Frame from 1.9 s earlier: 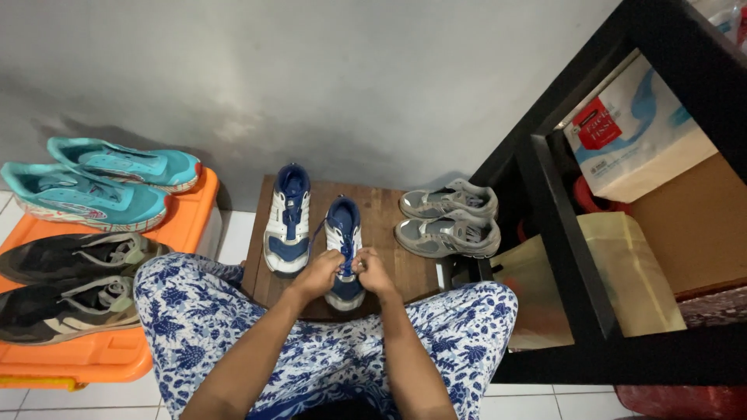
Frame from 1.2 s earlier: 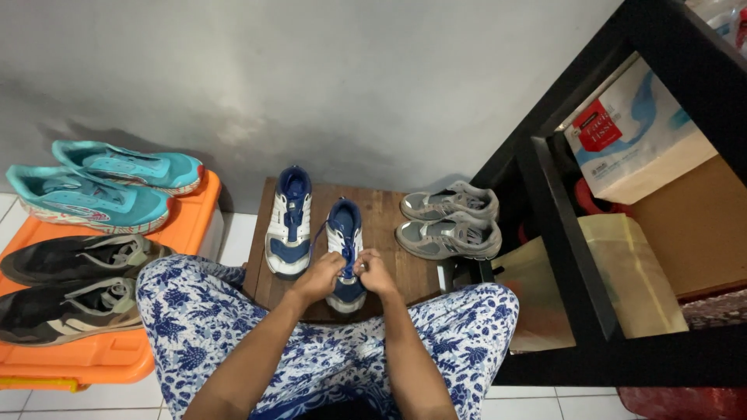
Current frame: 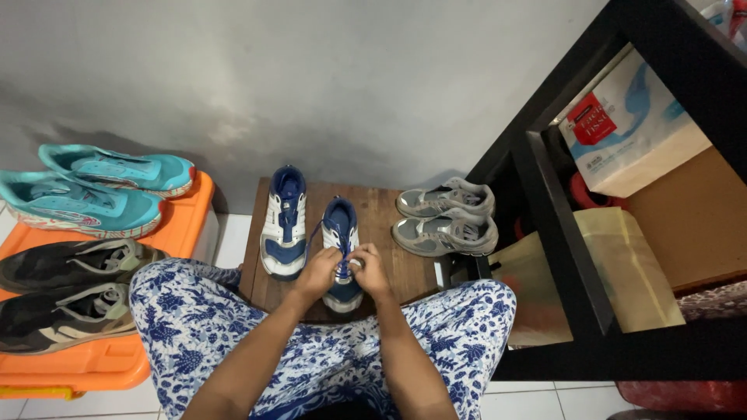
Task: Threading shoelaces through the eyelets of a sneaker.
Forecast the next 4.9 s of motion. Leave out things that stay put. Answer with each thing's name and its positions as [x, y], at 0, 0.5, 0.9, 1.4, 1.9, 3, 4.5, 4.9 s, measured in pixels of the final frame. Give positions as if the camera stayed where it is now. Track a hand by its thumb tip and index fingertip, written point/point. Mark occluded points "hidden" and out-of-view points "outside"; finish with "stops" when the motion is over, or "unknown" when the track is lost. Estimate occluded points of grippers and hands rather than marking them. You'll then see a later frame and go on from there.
left hand: [340, 263]/[339, 267] [340, 263]/[337, 268] [338, 260]/[334, 263] [343, 260]/[343, 261] [346, 259]/[346, 262] [338, 251]/[335, 257] [344, 247]/[344, 250] [338, 252]/[338, 256]
right hand: [347, 263]/[348, 259] [349, 260]/[350, 261] [351, 256]/[353, 256] [349, 257]/[348, 253] [350, 254]/[350, 252] [352, 246]/[351, 244] stops

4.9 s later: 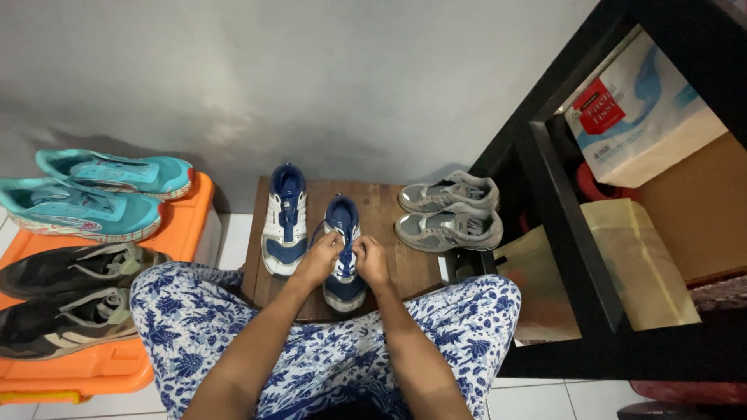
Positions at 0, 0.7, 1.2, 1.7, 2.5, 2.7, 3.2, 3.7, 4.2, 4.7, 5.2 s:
left hand: [339, 251]/[339, 255] [344, 241]/[333, 252] [335, 209]/[339, 223] [330, 242]/[319, 241] [346, 215]/[345, 209] [351, 216]/[348, 210] [334, 254]/[327, 241] [338, 260]/[325, 248] [340, 270]/[335, 270] [327, 241]/[328, 242] [327, 245]/[330, 245]
right hand: [352, 245]/[355, 246] [343, 259]/[356, 238] [343, 256]/[356, 236] [344, 258]/[356, 237] [345, 257]/[355, 237] [344, 258]/[354, 237] [344, 260]/[351, 227] [344, 265]/[346, 235] [344, 258]/[345, 244] [343, 259]/[345, 241] [362, 261]/[347, 245]

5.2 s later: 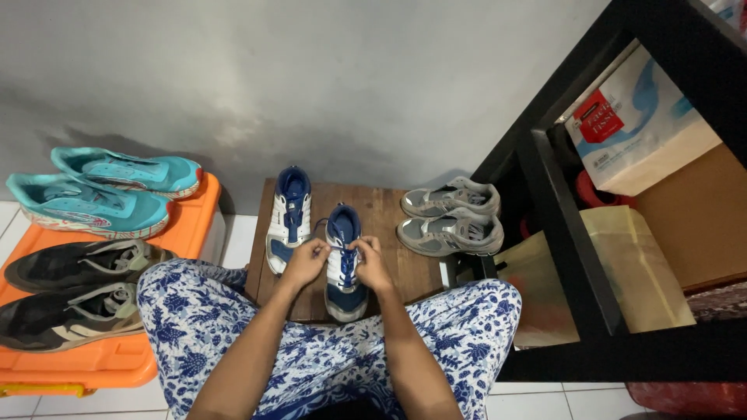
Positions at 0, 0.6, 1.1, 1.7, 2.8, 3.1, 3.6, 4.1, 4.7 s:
left hand: [330, 247]/[333, 247] [332, 235]/[328, 236] [332, 224]/[325, 228] [353, 256]/[355, 253] [344, 264]/[344, 257] [335, 248]/[344, 248] [345, 248]/[349, 245] [346, 247]/[350, 244] [331, 238]/[332, 233]
right hand: [364, 265]/[350, 248] [358, 261]/[348, 252] [353, 259]/[346, 251] [357, 253]/[348, 247] [369, 242]/[367, 238] [360, 244]/[361, 240] [357, 241]/[354, 240] [354, 242]/[356, 244] [349, 241]/[356, 240]

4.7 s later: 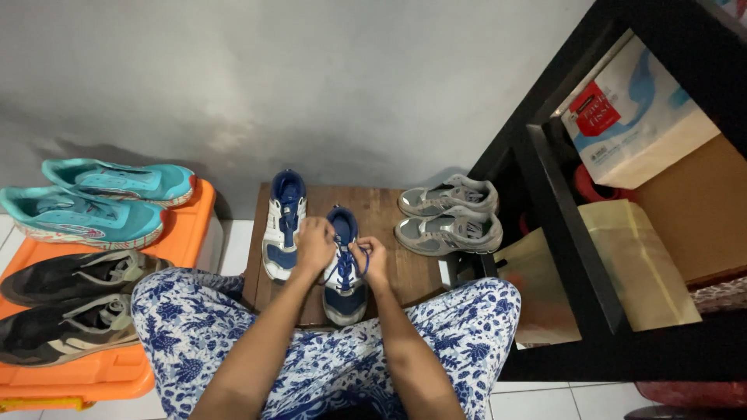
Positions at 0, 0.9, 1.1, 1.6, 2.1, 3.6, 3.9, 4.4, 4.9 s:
left hand: [330, 239]/[331, 234] [334, 263]/[329, 260] [321, 243]/[324, 251] [318, 248]/[318, 255] [308, 238]/[312, 245] [337, 284]/[327, 272] [332, 249]/[333, 251] [325, 241]/[328, 243] [324, 248]/[322, 252]
right hand: [348, 242]/[355, 241] [349, 246]/[355, 244] [349, 247]/[355, 243] [352, 250]/[354, 234] [351, 254]/[354, 240] [384, 250]/[382, 249] [422, 252]/[424, 250] [379, 253]/[377, 237] [362, 244]/[360, 240]

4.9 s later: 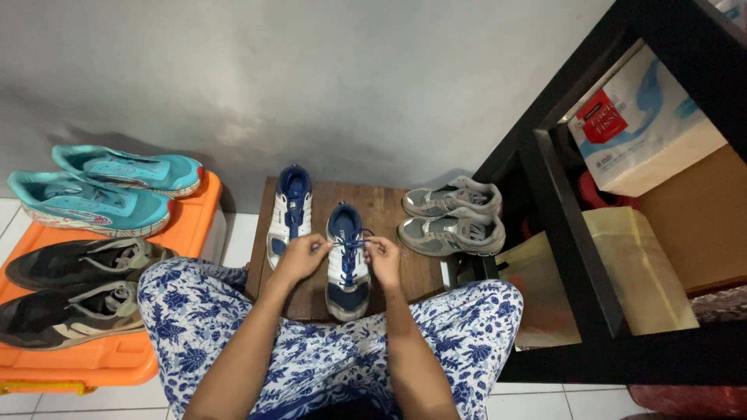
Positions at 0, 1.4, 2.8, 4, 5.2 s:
left hand: [331, 246]/[329, 249] [323, 260]/[331, 238] [292, 222]/[308, 222] [336, 252]/[340, 254] [337, 248]/[340, 256]
right hand: [367, 243]/[365, 239] [358, 256]/[357, 253] [364, 258]/[362, 261] [344, 248]/[346, 243] [342, 250]/[344, 243]

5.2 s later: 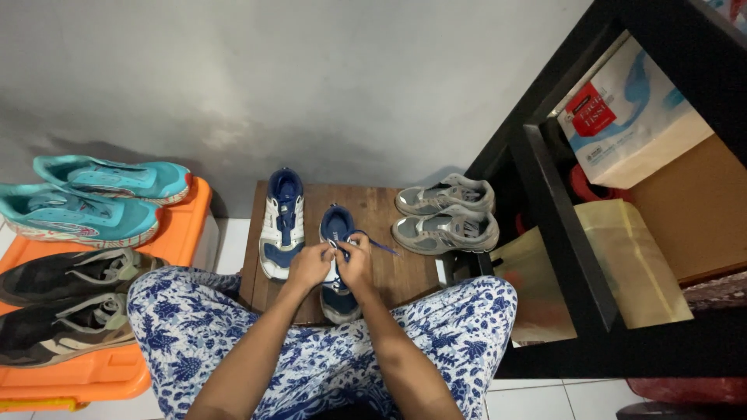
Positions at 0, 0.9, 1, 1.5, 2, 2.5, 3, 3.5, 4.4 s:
left hand: [330, 248]/[334, 256] [330, 248]/[329, 250] [329, 248]/[330, 251] [330, 248]/[334, 239] [331, 245]/[335, 238] [330, 247]/[332, 240] [329, 247]/[332, 239] [329, 272]/[333, 238] [343, 283]/[336, 239]
right hand: [335, 250]/[336, 243] [336, 250]/[336, 240] [336, 251]/[335, 239] [341, 248]/[333, 240] [340, 241]/[335, 241] [340, 239]/[340, 244] [393, 235]/[389, 235] [351, 257]/[347, 257] [383, 230]/[377, 239]

